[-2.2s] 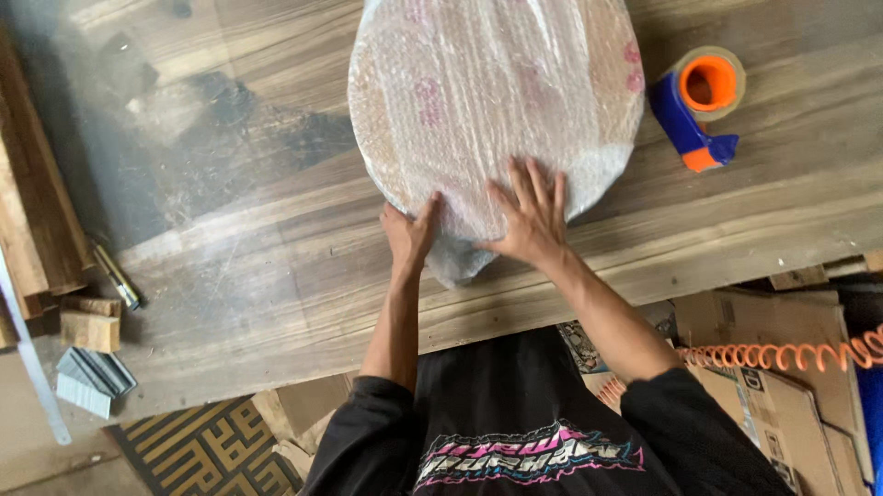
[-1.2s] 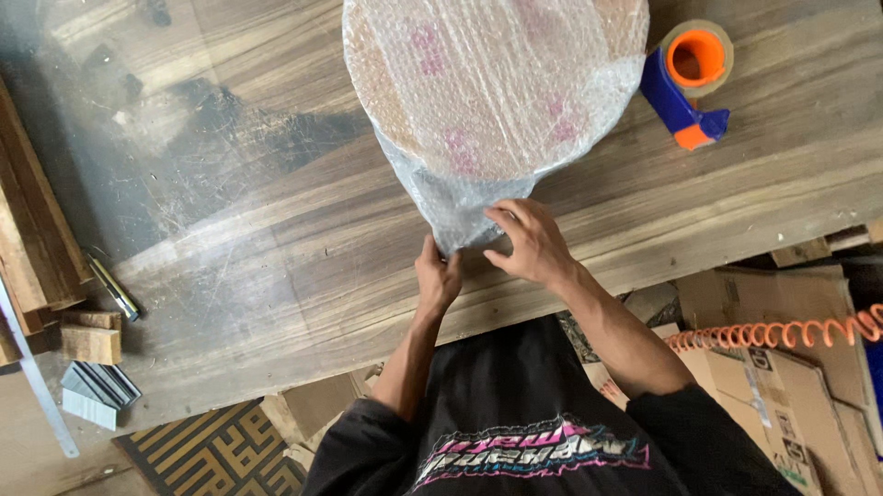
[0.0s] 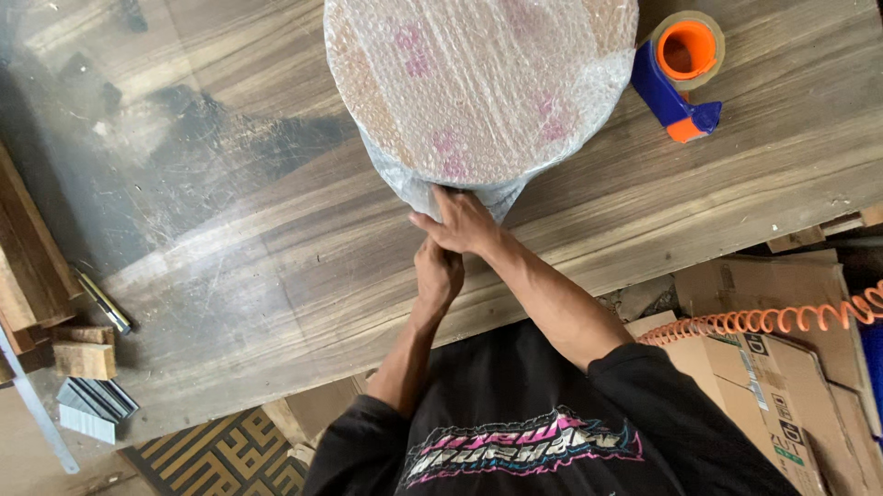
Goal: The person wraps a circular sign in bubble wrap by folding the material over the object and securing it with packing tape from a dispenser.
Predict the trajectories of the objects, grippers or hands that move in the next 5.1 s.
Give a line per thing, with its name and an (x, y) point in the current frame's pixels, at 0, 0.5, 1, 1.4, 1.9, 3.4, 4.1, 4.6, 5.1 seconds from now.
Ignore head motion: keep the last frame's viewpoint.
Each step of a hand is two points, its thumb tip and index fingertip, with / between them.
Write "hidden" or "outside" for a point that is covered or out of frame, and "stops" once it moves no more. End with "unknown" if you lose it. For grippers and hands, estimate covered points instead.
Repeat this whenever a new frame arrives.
round sign in bubble wrap: (481, 55) (479, 51) (480, 50) (490, 51) (509, 56) (530, 16) outside (543, 24) (537, 28)
orange and blue tape dispenser: (679, 72) (679, 72) (679, 72) (679, 72) (679, 72) (777, 41) (709, 164) (572, 246) (566, 170)
left hand: (450, 245)/(453, 239) (403, 188)/(381, 180) (419, 178)/(395, 170) (442, 183)/(438, 193) (478, 202)/(446, 177) (536, 141)/(533, 110) (548, 138)/(543, 95) (547, 123)/(526, 111) (548, 118)/(523, 120)
right hand: (408, 226)/(428, 198) (431, 261)/(426, 189) (440, 265)/(435, 193) (478, 201)/(478, 194) (495, 157)/(506, 162) (745, 38)/(765, 77) (719, 130)/(690, 131) (577, 260)/(557, 227) (597, 190)/(562, 198)

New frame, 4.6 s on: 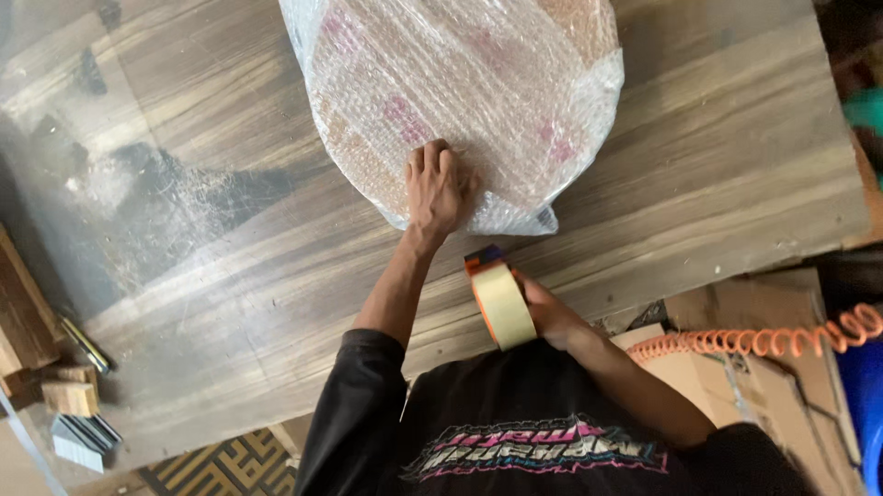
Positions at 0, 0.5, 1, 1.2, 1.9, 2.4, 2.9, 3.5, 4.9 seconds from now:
round sign in bubble wrap: (462, 85) (456, 89) (444, 86) (446, 87) (441, 87) (447, 86) (452, 88) (449, 82) (450, 70)
orange and blue tape dispenser: (499, 299) (475, 236) (468, 243) (453, 243) (483, 243) (469, 245) (470, 181) (481, 140) (469, 68)
left hand: (475, 178)/(453, 167) (474, 173)/(452, 175) (455, 205)/(450, 190) (446, 250)/(448, 193) (449, 228)/(446, 201) (457, 221)/(450, 198) (467, 247)/(462, 192) (472, 235)/(461, 193) (480, 161)/(439, 119)
right hand: (503, 314)/(491, 276) (508, 254)/(486, 254) (477, 267)/(480, 240) (452, 281)/(459, 241) (486, 334)/(492, 273) (470, 260)/(487, 227) (467, 149)/(487, 151) (478, 116)/(496, 102) (456, 73)/(469, 59)

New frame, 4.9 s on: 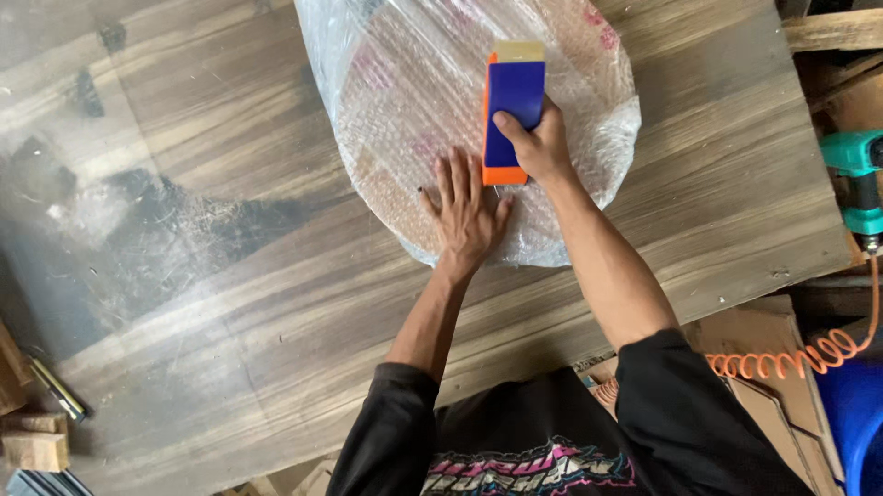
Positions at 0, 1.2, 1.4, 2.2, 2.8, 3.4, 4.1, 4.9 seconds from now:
round sign in bubble wrap: (484, 110) (439, 220) (442, 216) (449, 221) (451, 220) (454, 212) (454, 219) (465, 236)
orange and blue tape dispenser: (513, 112) (527, 95) (518, 86) (552, 21) (551, 10) (525, 4) (624, 78) (516, 229)
left hand: (511, 197)/(469, 156) (484, 293)/(439, 237) (466, 265)/(438, 234) (493, 173)/(458, 134) (514, 112)/(491, 77) (508, 113)/(495, 88) (553, 149)/(547, 113) (463, 364)/(451, 284)
right hand: (496, 114)/(505, 101) (512, 78)/(531, 70) (497, 67)/(512, 58) outside outside (482, 30)/(521, 3) (567, 102)/(612, 106) (475, 272)/(481, 240)

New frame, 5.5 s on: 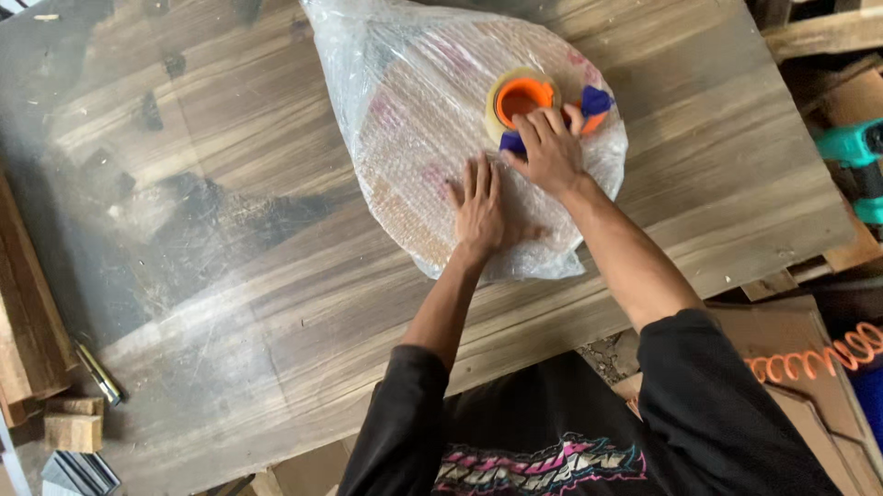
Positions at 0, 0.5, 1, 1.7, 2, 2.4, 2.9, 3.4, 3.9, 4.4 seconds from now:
orange and blue tape dispenser: (535, 110) (477, 202) (460, 235) (432, 222) (443, 213) (462, 193) (491, 174) (501, 169) (508, 106) (481, 118)
left hand: (502, 226)/(495, 170) (478, 283)/(466, 223) (447, 296)/(442, 284) (456, 313)/(450, 313) (455, 286)/(448, 285) (463, 288)/(454, 295) (458, 283)/(463, 283) (486, 232)/(452, 195) (492, 226)/(463, 195) (474, 199)/(472, 205)
right hand: (500, 152)/(514, 120) (456, 191)/(480, 183) (442, 200)/(461, 210) (413, 248)/(438, 200) (420, 245)/(448, 193) (441, 208)/(473, 172) (475, 162)/(503, 143) (483, 153)/(495, 149) (478, 105)/(500, 88) (433, 145)/(474, 142)

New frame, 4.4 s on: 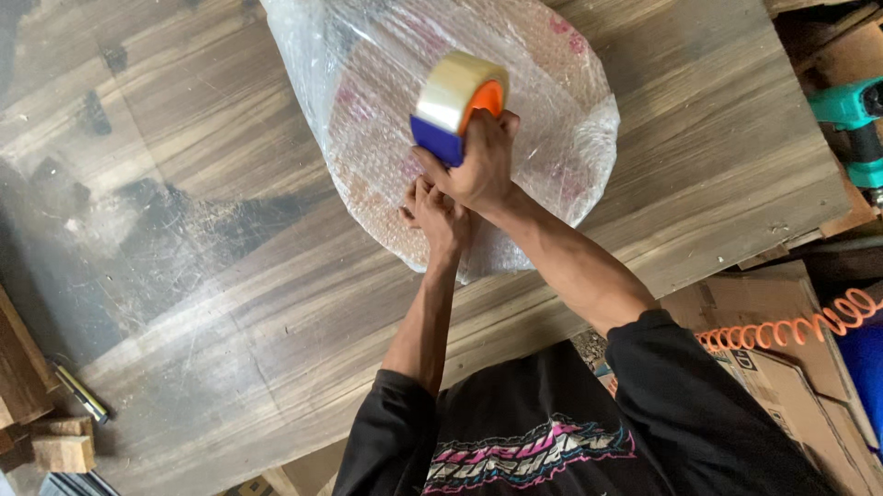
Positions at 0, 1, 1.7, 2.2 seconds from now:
round sign in bubble wrap: (469, 127) (476, 124) (497, 104) (497, 118)
orange and blue tape dispenser: (458, 109) (547, 157) (596, 150) (565, 197)
left hand: (459, 187)/(457, 194) (507, 254)/(494, 205) (532, 240)/(524, 189) (533, 275)/(529, 258)
right hand: (406, 143)/(452, 135) (503, 189)/(523, 157) (559, 169)/(604, 144) (568, 165)/(570, 165)

